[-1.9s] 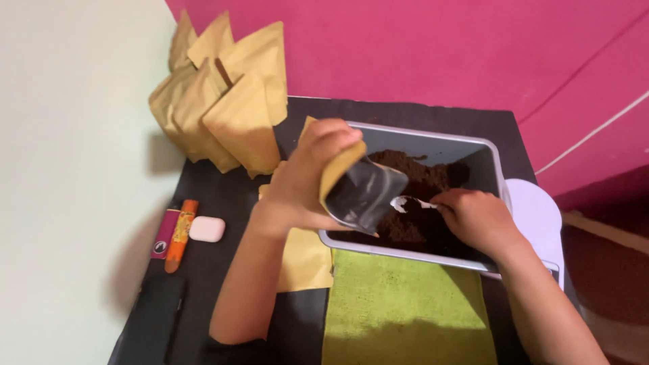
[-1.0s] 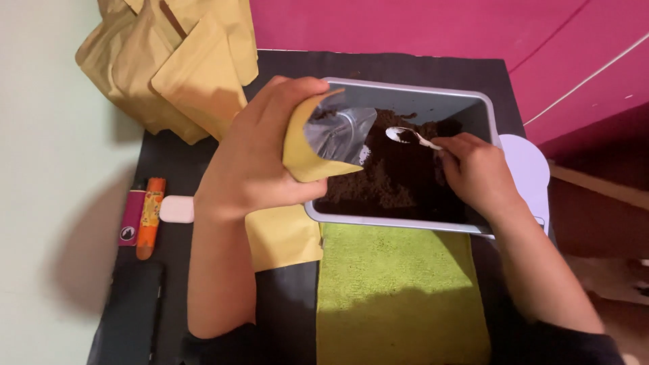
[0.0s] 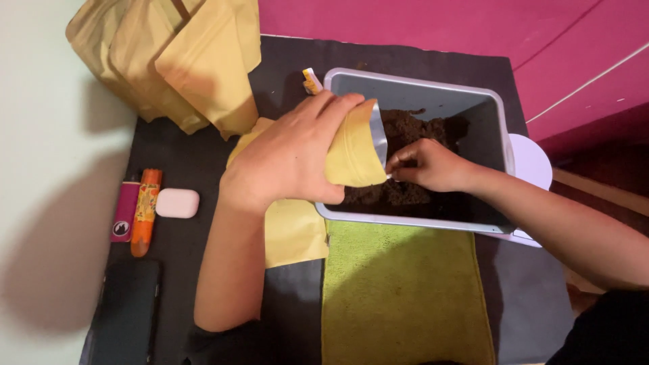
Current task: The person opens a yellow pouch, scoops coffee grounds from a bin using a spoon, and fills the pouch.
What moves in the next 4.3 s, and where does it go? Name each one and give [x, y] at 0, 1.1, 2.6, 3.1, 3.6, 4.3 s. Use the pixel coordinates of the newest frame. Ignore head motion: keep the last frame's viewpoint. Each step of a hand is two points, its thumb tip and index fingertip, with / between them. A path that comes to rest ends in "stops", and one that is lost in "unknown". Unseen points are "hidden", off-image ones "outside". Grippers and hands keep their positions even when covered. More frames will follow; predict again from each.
open yellow foil-lined pouch: [353, 147] [354, 158] [364, 170] [342, 144] [356, 165] [391, 183]
white plastic spoon: [389, 175] [431, 129] [498, 113] [459, 154] [441, 154] [446, 176]
left hand: [335, 192]/[360, 99] [350, 195]/[367, 116] [361, 213]/[396, 123] [377, 184]/[359, 88] [385, 212]/[381, 122] [410, 253]/[392, 98]
right hand: [393, 175]/[385, 174] [454, 125]/[438, 123] [547, 132]/[548, 127] [494, 166]/[481, 153] [477, 159]/[451, 154] [449, 164]/[452, 163]

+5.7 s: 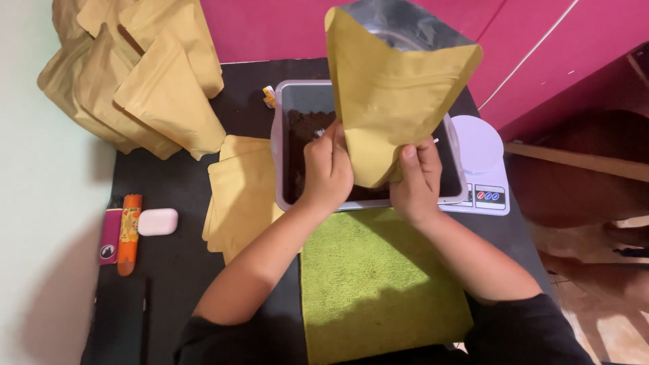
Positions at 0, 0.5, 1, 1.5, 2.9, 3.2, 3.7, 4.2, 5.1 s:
open yellow foil-lined pouch: [390, 96] [410, 90] [402, 241] [438, 224] [414, 302] [353, 170] [224, 247] [267, 186] [281, 201]
white plastic spoon: [436, 140] [436, 140] [436, 140] [436, 140] [436, 140] [419, 145] [394, 152] [388, 160] [368, 99]
left hand: [338, 128]/[360, 135] [358, 145]/[363, 154] [355, 269]/[359, 281] [384, 281]/[392, 272] [352, 284]/[362, 280] [368, 244]/[288, 171] [194, 205]/[193, 190] [251, 235]/[205, 183] [260, 250]/[235, 192]
right hand: [417, 150]/[409, 141] [412, 136]/[401, 138] [418, 264]/[416, 264] [465, 236]/[456, 223] [421, 287]/[408, 275] [368, 208]/[373, 208] [403, 155]/[398, 139] [398, 158]/[395, 156] [386, 93]/[374, 98]

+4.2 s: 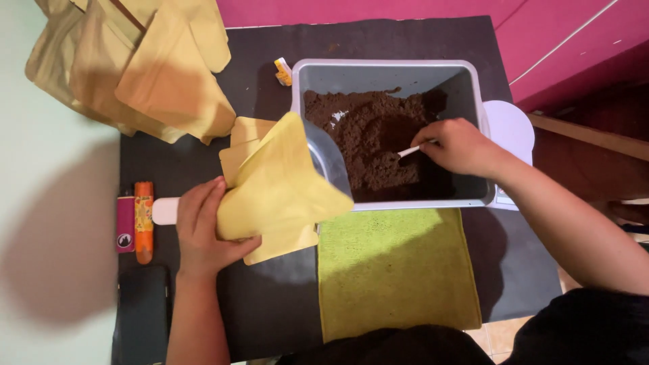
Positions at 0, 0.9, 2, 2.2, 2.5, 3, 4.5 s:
open yellow foil-lined pouch: [284, 185] [300, 199] [294, 198] [288, 207] [285, 195] [292, 202] [309, 212]
white plastic spoon: [408, 152] [391, 114] [403, 99] [386, 118] [370, 162] [410, 128] [397, 126]
left hand: [268, 234]/[221, 183] [278, 250]/[251, 193] [288, 256]/[262, 184] [280, 252]/[255, 185] [275, 250]/[240, 187] [275, 265]/[250, 191] [305, 271]/[265, 205]
right hand: [418, 148]/[414, 145] [420, 97]/[404, 99] [465, 97]/[454, 90] [428, 114]/[414, 109] [389, 155]/[383, 153] [436, 111]/[425, 116] [442, 143]/[440, 115]

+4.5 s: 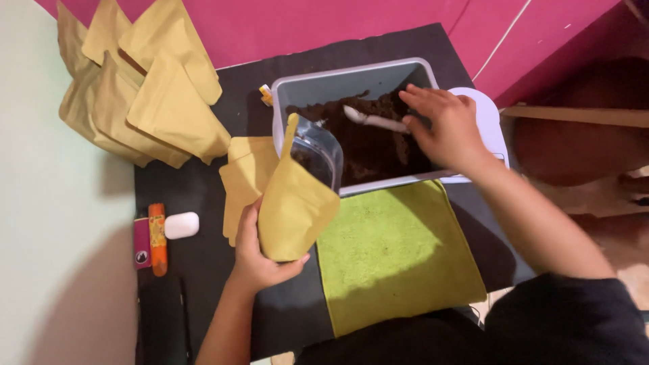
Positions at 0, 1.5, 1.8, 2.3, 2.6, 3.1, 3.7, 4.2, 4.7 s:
open yellow foil-lined pouch: [299, 195] [373, 237] [372, 234] [379, 238] [378, 237] [375, 234] [375, 233] stops
left hand: [306, 255]/[261, 196] [336, 241]/[335, 235] [333, 240]/[331, 241] [334, 244]/[331, 242] [329, 244]/[331, 246] [330, 242]/[328, 250] [323, 246]/[316, 250] [274, 218]/[234, 211] [269, 217]/[239, 208]
right hand: [408, 120]/[400, 97] [457, 180]/[476, 159] [485, 173]/[491, 189] [476, 183]/[490, 198] [480, 180]/[489, 192] [481, 176]/[488, 188] [512, 139]/[514, 136] [507, 138]/[506, 145] [410, 233]/[414, 237]

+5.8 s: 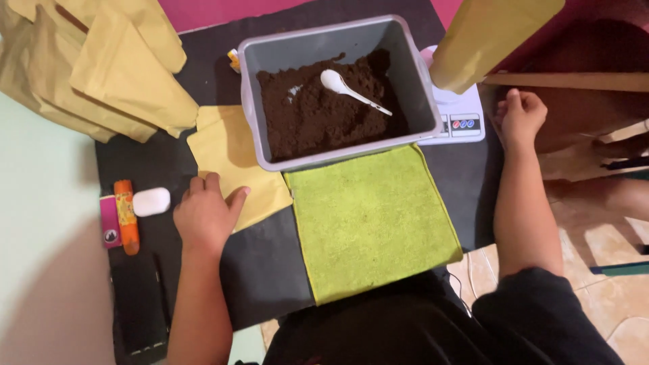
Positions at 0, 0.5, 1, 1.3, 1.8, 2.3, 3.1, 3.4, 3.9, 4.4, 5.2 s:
open yellow foil-lined pouch: [487, 39] [487, 39] [487, 39] [487, 39] [487, 39] [529, 40] [386, 173] stops
flat empty yellow pouch: [238, 172] [238, 172] [238, 172] [238, 172] [236, 179] [182, 183] [296, 256] [522, 176] [457, 76] stops
left hand: [244, 190]/[212, 182] [234, 185]/[199, 188] [208, 173]/[193, 185] [202, 178]/[197, 183] [194, 185]/[193, 195] [147, 210]/[157, 211] [222, 255]/[234, 243] [409, 246]/[405, 235] [290, 206]/[289, 209] [249, 197]/[244, 203] [261, 197]/[253, 200]
right hand: [515, 91]/[508, 100] [492, 88]/[489, 95] [487, 92]/[487, 109] [486, 91]/[486, 106] [526, 78]/[514, 93] [568, 42]/[559, 39] [505, 267]/[488, 218] [532, 198]/[557, 154] [536, 57]/[547, 43] [497, 128]/[484, 110] [475, 132]/[469, 112]

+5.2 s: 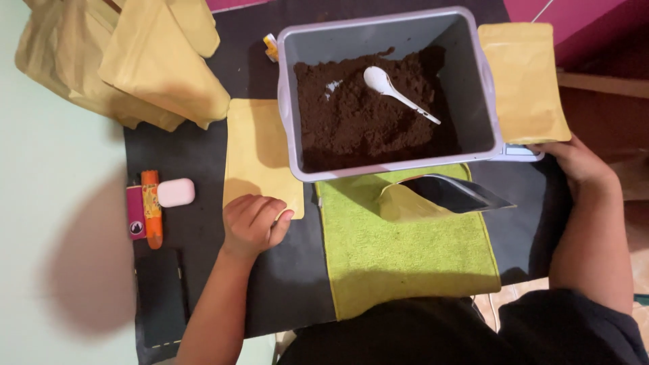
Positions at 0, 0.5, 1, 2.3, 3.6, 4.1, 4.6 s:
open yellow foil-lined pouch: [436, 199] [436, 199] [436, 199] hidden [585, 35] [526, 91] [402, 210]
flat empty yellow pouch: [524, 85] [523, 79] [646, 59] [235, 195] stops
left hand: [288, 209]/[280, 209] [280, 209]/[276, 210] [311, 229]/[285, 201] [233, 222]/[215, 199] [297, 203]/[273, 228] [335, 234]/[318, 239] [338, 304]/[316, 240]
right hand: [531, 149]/[527, 124] [555, 100]/[560, 106] outside/[643, 3] unknown

